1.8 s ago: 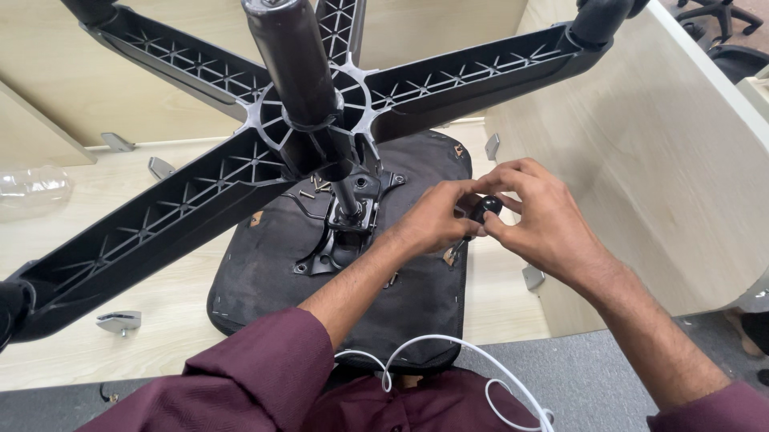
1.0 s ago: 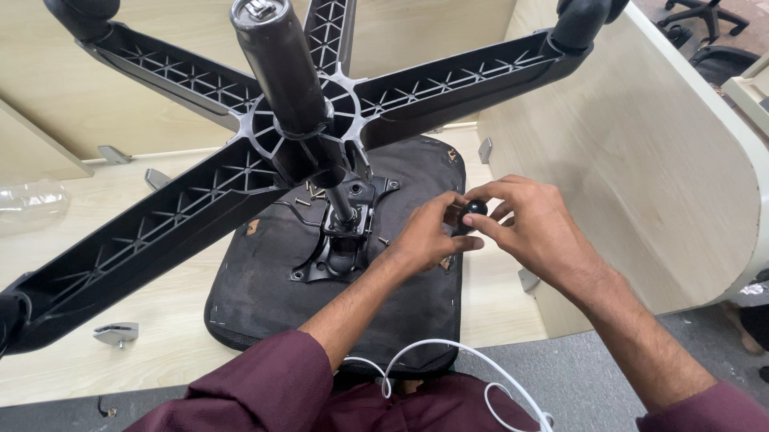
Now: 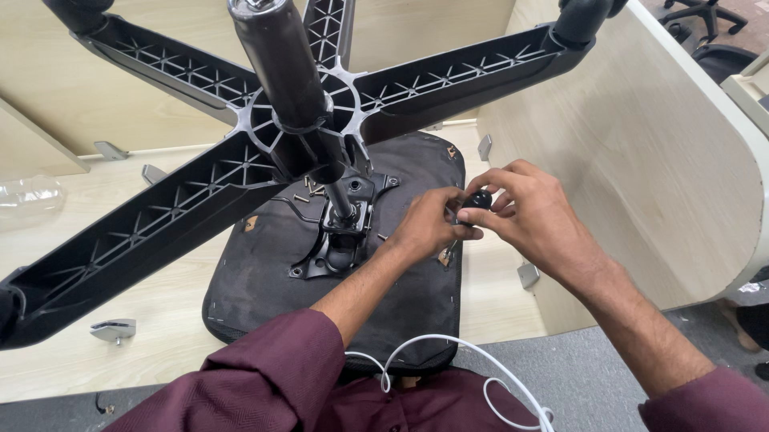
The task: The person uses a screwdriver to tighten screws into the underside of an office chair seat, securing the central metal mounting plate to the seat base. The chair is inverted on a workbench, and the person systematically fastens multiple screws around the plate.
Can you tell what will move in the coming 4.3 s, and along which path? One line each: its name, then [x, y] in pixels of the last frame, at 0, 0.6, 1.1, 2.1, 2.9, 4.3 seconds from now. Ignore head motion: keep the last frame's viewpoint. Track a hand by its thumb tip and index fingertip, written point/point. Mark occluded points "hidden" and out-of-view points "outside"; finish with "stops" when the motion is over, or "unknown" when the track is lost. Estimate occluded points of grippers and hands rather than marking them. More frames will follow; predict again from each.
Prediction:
black-handled screwdriver: [476, 204] [475, 209] [471, 210] [473, 214] [470, 215] [476, 220]
left hand: [475, 238]/[464, 204] [472, 240]/[471, 205] [474, 244]/[468, 202] [470, 246]/[459, 195] [463, 242]/[466, 173] [473, 252]/[466, 193]
right hand: [465, 217]/[474, 195] [471, 221]/[477, 200] [469, 218]/[474, 199] [462, 216]/[475, 203] [470, 225]/[458, 202] [463, 216]/[472, 196]

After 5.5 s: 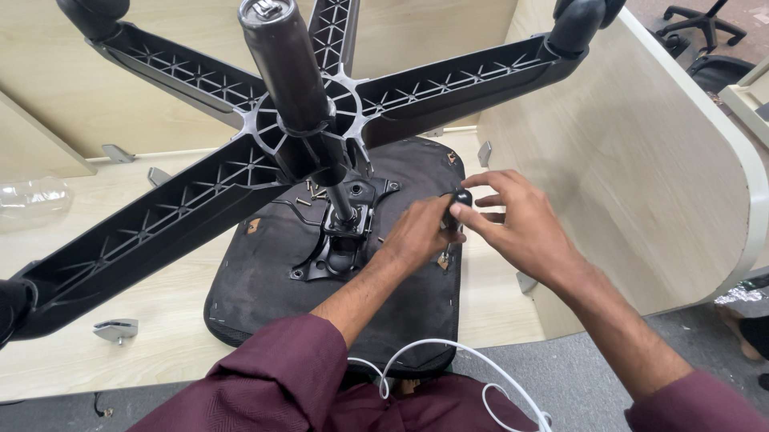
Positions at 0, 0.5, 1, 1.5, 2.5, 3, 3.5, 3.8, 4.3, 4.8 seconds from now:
black-handled screwdriver: [459, 204] [433, 207] [412, 223] [425, 222] [404, 311] [409, 314] [408, 269] [396, 257] [427, 258] [459, 271]
black office chair with five-leg base: [346, 220] [346, 220] [346, 220] [346, 220] [344, 226] [329, 222] [324, 218] [324, 219] [321, 213] [320, 212]
left hand: [461, 239]/[455, 216] [444, 227]/[430, 209] [426, 243]/[410, 227] [423, 242]/[410, 228] [344, 190]/[342, 184] [318, 185]/[320, 176] [320, 182]/[314, 183] [327, 239]/[307, 216] [335, 331]/[312, 262] [241, 308]/[199, 306]
right hand: [458, 208]/[465, 187] [440, 266]/[446, 250] [433, 249]/[438, 241] [417, 255]/[422, 244] [418, 360]/[422, 306] [422, 362]/[426, 308] [412, 291]/[425, 282] [389, 283]/[405, 269] [420, 288]/[436, 270] [436, 288]/[459, 288]

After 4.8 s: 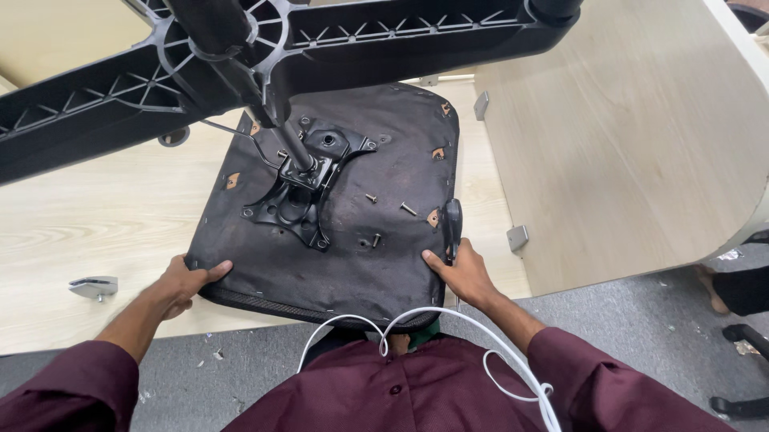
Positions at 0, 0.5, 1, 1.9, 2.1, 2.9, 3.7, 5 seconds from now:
black-handled screwdriver: [452, 236] [470, 204] [451, 174] [419, 203] [405, 208] [482, 212] [460, 217] [448, 205]
black office chair with five-leg base: [306, 169] [313, 167] [317, 169] [314, 172] [315, 172] [318, 171] [291, 171] [286, 179]
long metal screw: [408, 209] [408, 209] [408, 209] hidden hidden [439, 224] [437, 226] [456, 214]
left hand: [229, 268]/[188, 264] [252, 281]/[218, 280] [241, 268]/[217, 275] [220, 270]/[207, 279] [205, 270]/[213, 296] [247, 280]/[198, 277] [211, 259]/[193, 295] [311, 240]/[266, 209]
right hand: [428, 253]/[451, 253] [444, 227]/[465, 219] [438, 212]/[458, 193] [412, 225]/[423, 221] [394, 232]/[404, 231] [456, 228]/[472, 233] [441, 230]/[450, 234] [431, 229]/[442, 228]

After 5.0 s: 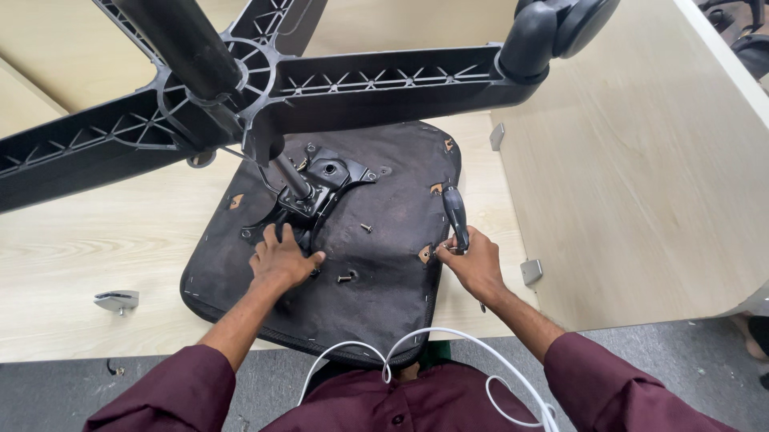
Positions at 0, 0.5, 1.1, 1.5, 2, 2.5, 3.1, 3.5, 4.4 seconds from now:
black-handled screwdriver: [459, 228] [437, 235] [428, 238] [434, 236] [440, 234] [467, 206] [462, 204] [458, 207] [469, 211]
left hand: [324, 255]/[284, 223] [342, 282]/[300, 226] [343, 256]/[320, 232] [421, 256]/[421, 236] [432, 249]/[430, 244] [425, 246]/[427, 246] [425, 248]/[428, 246] [425, 248]/[429, 246] [432, 250]/[440, 240]
right hand: [441, 251]/[452, 251] [433, 252]/[437, 250] [424, 257]/[440, 255] [428, 257]/[440, 251] [431, 254]/[443, 254] [456, 210]/[465, 227] [446, 218]/[451, 205] [440, 221]/[449, 209] [450, 220]/[461, 207]

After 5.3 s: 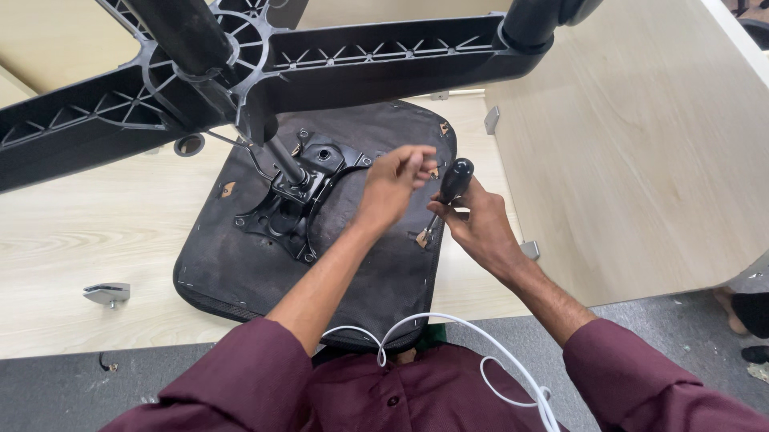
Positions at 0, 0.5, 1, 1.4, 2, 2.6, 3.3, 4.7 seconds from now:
left hand: [424, 155]/[434, 150] [471, 191]/[464, 165] [462, 191]/[462, 162] [465, 193]/[463, 162] [466, 188]/[457, 158] [463, 186]/[459, 159] [458, 186]/[463, 157] [458, 177]/[465, 138]
right hand: [432, 206]/[440, 188] [432, 214]/[444, 185] [438, 205]/[446, 177] [438, 206]/[445, 182] [441, 203]/[449, 176] [439, 201]/[454, 168] [434, 211]/[449, 168] [435, 213]/[440, 163]

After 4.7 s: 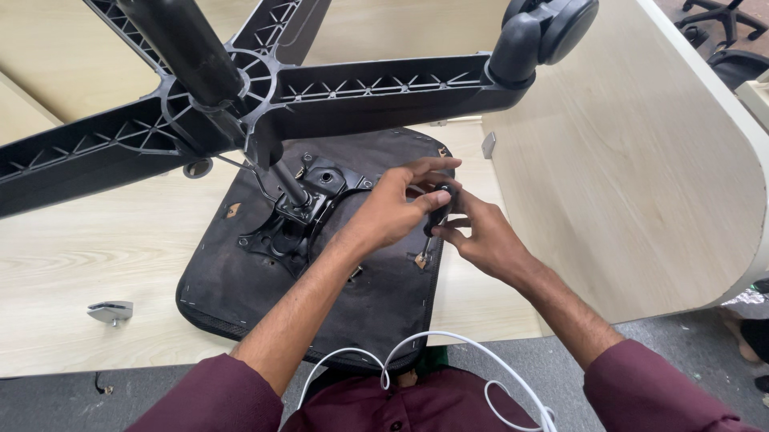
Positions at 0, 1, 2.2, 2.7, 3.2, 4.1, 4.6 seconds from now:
right hand: [433, 233]/[437, 185] [436, 227]/[439, 186] [431, 235]/[436, 201] [432, 227]/[434, 195] [430, 234]/[441, 200] [427, 240]/[439, 198] [428, 237]/[439, 207]

